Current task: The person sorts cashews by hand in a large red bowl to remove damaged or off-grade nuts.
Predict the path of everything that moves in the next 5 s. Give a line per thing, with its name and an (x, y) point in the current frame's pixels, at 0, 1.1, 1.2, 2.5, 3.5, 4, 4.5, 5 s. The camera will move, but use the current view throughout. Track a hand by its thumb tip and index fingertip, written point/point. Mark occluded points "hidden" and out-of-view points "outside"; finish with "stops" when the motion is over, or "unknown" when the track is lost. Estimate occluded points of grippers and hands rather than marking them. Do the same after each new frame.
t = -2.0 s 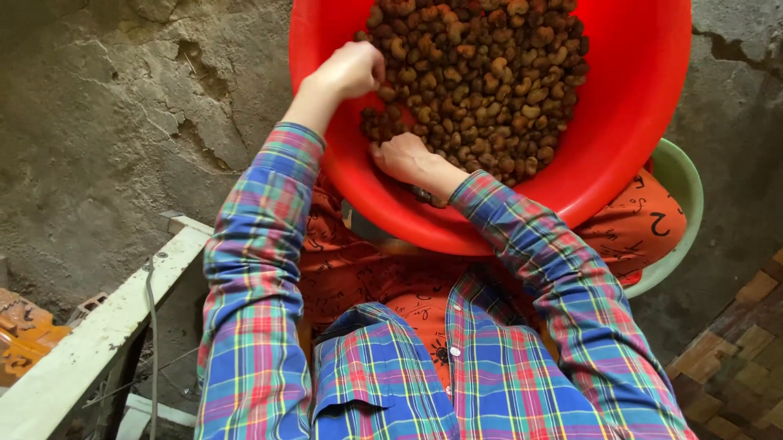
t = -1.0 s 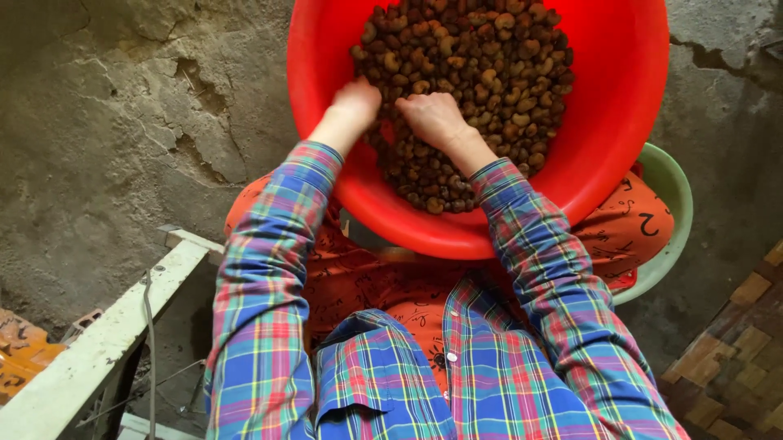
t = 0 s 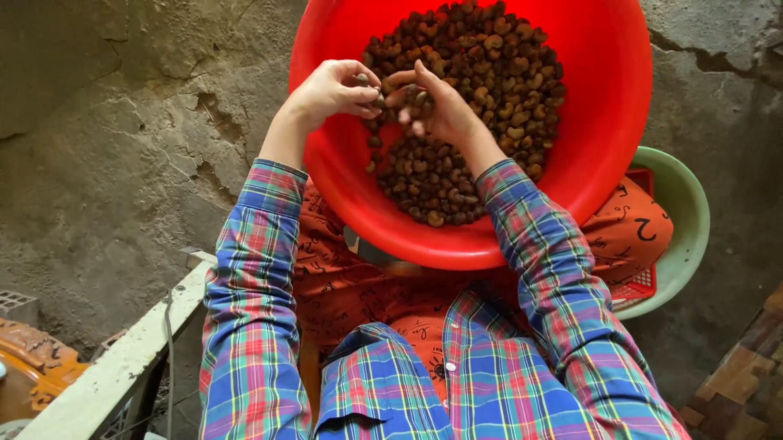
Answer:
small bunch of cashews: (416, 103) (689, 254) hidden hidden hidden hidden hidden hidden
single cashew nut: hidden hidden hidden (351, 75) (372, 86) (375, 84) (370, 87) hidden
left hand: (374, 93)/(377, 85) (400, 113)/(399, 105) (401, 108)/(397, 99) (366, 83)/(359, 78) (373, 100)/(374, 91) (375, 98)/(376, 89) (374, 97)/(375, 89) (381, 115)/(389, 104)
right hand: (421, 66)/(391, 80) (709, 232)/(719, 228) (735, 207)/(745, 203) (394, 89)/(397, 83) (426, 77)/(429, 73) (465, 135)/(471, 139) (411, 116)/(406, 110) (422, 157)/(407, 146)

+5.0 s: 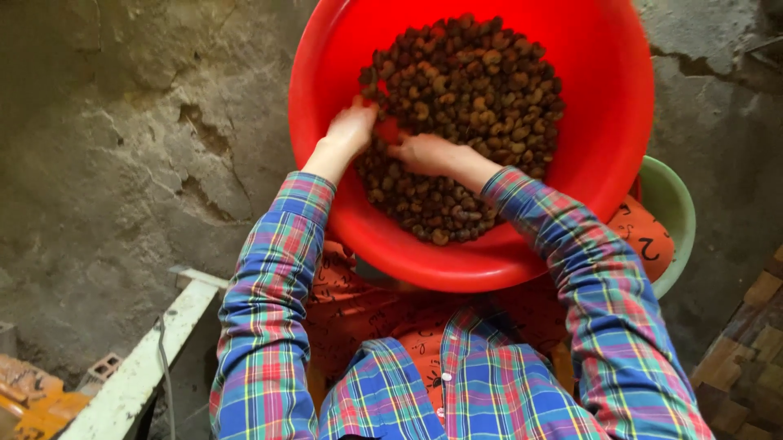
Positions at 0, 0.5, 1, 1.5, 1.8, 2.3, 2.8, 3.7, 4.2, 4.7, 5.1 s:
small bunch of cashews: hidden hidden hidden hidden (447, 99) (438, 96) (428, 93) hidden hidden (404, 71) (645, 96)
single cashew nut: hidden hidden hidden hidden hidden hidden hidden hidden (360, 55) (386, 47) hidden
left hand: (366, 122)/(373, 111) (372, 95)/(379, 91) (359, 85)/(358, 86) (370, 93)/(374, 87) (381, 100)/(385, 100) (376, 96)/(373, 85) (407, 81)/(408, 73) (372, 123)/(367, 115) (348, 60)/(356, 46) (379, 53)/(375, 47) (387, 66)/(393, 60)
right hand: (410, 163)/(394, 153) (431, 79)/(440, 91) (411, 116)/(408, 115) (395, 92)/(396, 93) (427, 75)/(420, 83) (401, 107)/(399, 107) (431, 63)/(418, 70) (420, 69)/(423, 60) (391, 72)/(390, 60) (397, 34)/(381, 42) (626, 73)/(611, 77)

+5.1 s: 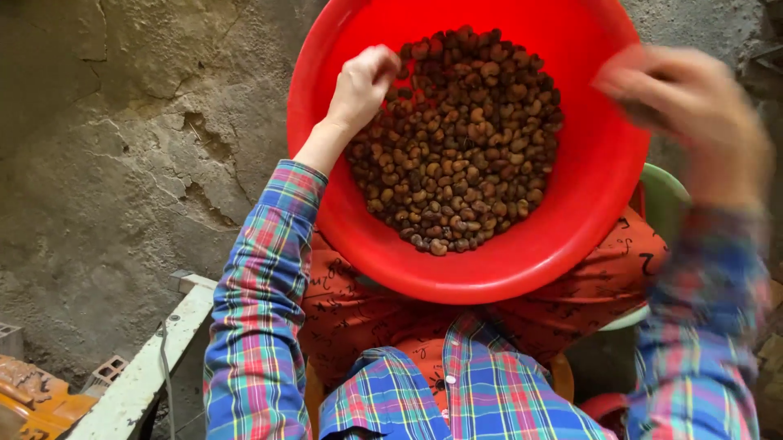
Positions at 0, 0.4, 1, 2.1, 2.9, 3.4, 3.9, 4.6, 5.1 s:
left hand: (391, 78)/(397, 72) (380, 139)/(382, 139) (392, 94)/(397, 93) (397, 118)/(393, 119) (379, 71)/(385, 80) (379, 71)/(386, 55) (396, 122)/(402, 115) (378, 110)/(375, 106) (394, 131)/(390, 122)
right hand: (622, 85)/(609, 89) (670, 235)/(681, 232) (452, 87)/(455, 79) (434, 77)/(439, 78) (413, 83)/(415, 83) (429, 86)/(424, 78) (440, 66)/(432, 71) (450, 109)/(439, 90) (430, 124)/(427, 123)

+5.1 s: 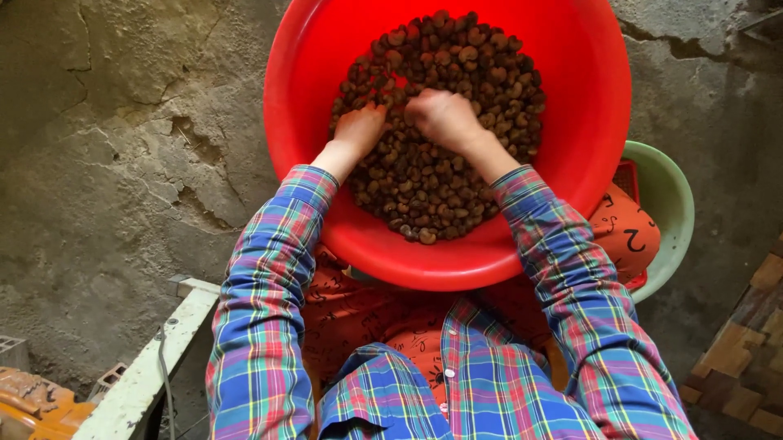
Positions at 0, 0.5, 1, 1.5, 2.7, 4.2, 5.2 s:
small bunch of cashews: hidden hidden hidden (443, 86) hidden (517, 92) hidden
left hand: (381, 125)/(377, 117) (372, 117)/(370, 109) (378, 108)/(376, 98) (374, 124)/(372, 120) (395, 105)/(396, 98) (379, 72)/(375, 59) (354, 87)/(366, 65)
right hand: (415, 116)/(412, 114) (430, 100)/(429, 95) (413, 127)/(418, 125) (433, 55)/(430, 69) (411, 97)/(412, 94) (548, 71)/(532, 64) (453, 133)/(439, 123)

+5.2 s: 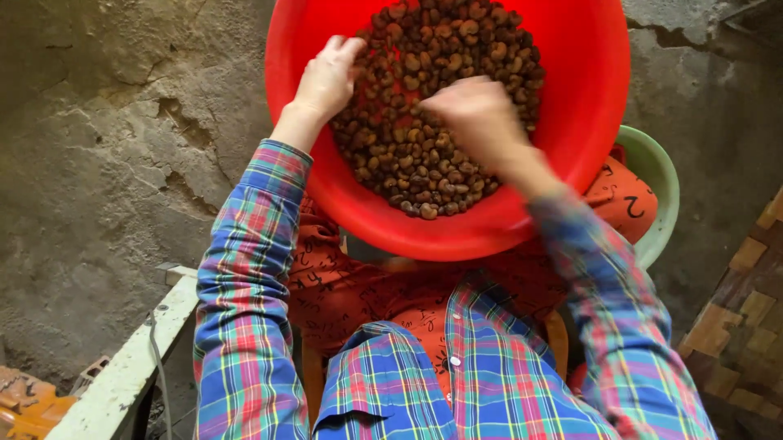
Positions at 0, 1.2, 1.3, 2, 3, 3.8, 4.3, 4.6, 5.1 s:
small bunch of cashews: hidden hidden hidden (422, 71) hidden hidden (402, 80) (423, 78) (408, 94)
left hand: (349, 72)/(361, 50) (367, 107)/(368, 106) (363, 111)/(366, 108) (362, 123)/(365, 114) (336, 95)/(338, 96) (355, 107)/(356, 100) (377, 56)/(385, 34) (338, 107)/(336, 107) (363, 77)/(370, 69)
right hand: (449, 120)/(436, 109) (388, 117)/(394, 119) (385, 136)/(388, 139) (416, 46)/(413, 61) (407, 114)/(407, 110) (412, 88)/(412, 80) (403, 48)/(387, 52) (416, 42)/(419, 62) (413, 42)/(388, 71)

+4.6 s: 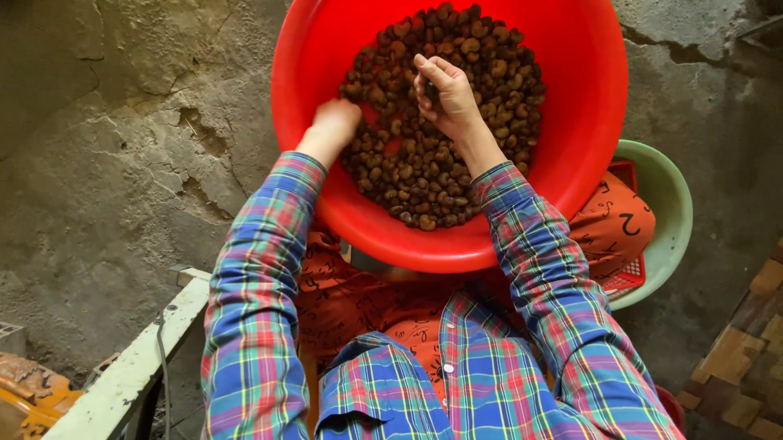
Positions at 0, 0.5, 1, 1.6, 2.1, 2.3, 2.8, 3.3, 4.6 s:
small bunch of cashews: (431, 93) (415, 107) (429, 90) (422, 93) hidden hidden hidden hidden hidden
left hand: (347, 118)/(346, 119) (372, 91)/(379, 83) (387, 104)/(388, 102) (403, 80)/(402, 63) (390, 129)/(394, 120) (386, 140)/(391, 140) (367, 110)/(372, 100) (353, 126)/(352, 129) (349, 125)/(348, 126)
right hand: (423, 58)/(427, 77) (420, 58)/(396, 86) (426, 63)/(419, 70) (428, 50)/(407, 65) (419, 100)/(417, 92) (415, 98)/(415, 97) (415, 87)/(420, 90) (400, 121)/(401, 117) (376, 168)/(370, 158)

